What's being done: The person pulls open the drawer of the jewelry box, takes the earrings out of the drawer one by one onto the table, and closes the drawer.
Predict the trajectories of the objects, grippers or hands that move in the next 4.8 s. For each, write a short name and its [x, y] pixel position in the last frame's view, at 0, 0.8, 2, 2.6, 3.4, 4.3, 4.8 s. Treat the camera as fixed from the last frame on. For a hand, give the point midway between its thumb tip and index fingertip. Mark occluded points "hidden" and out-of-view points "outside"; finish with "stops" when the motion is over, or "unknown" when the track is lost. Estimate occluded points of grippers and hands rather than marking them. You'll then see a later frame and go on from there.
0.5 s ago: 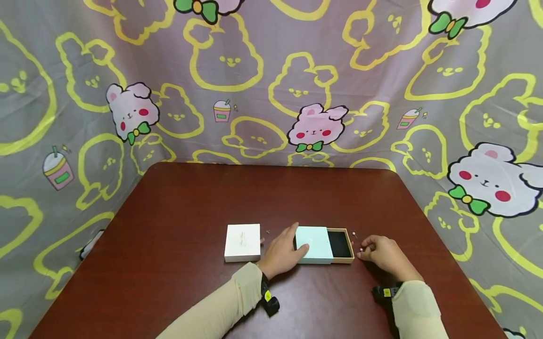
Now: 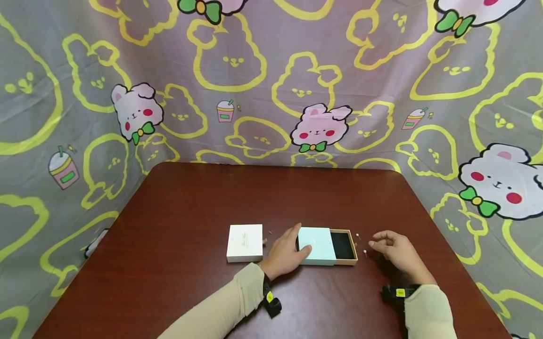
right hand: [370, 241] [357, 236] [354, 243] [352, 245] stops

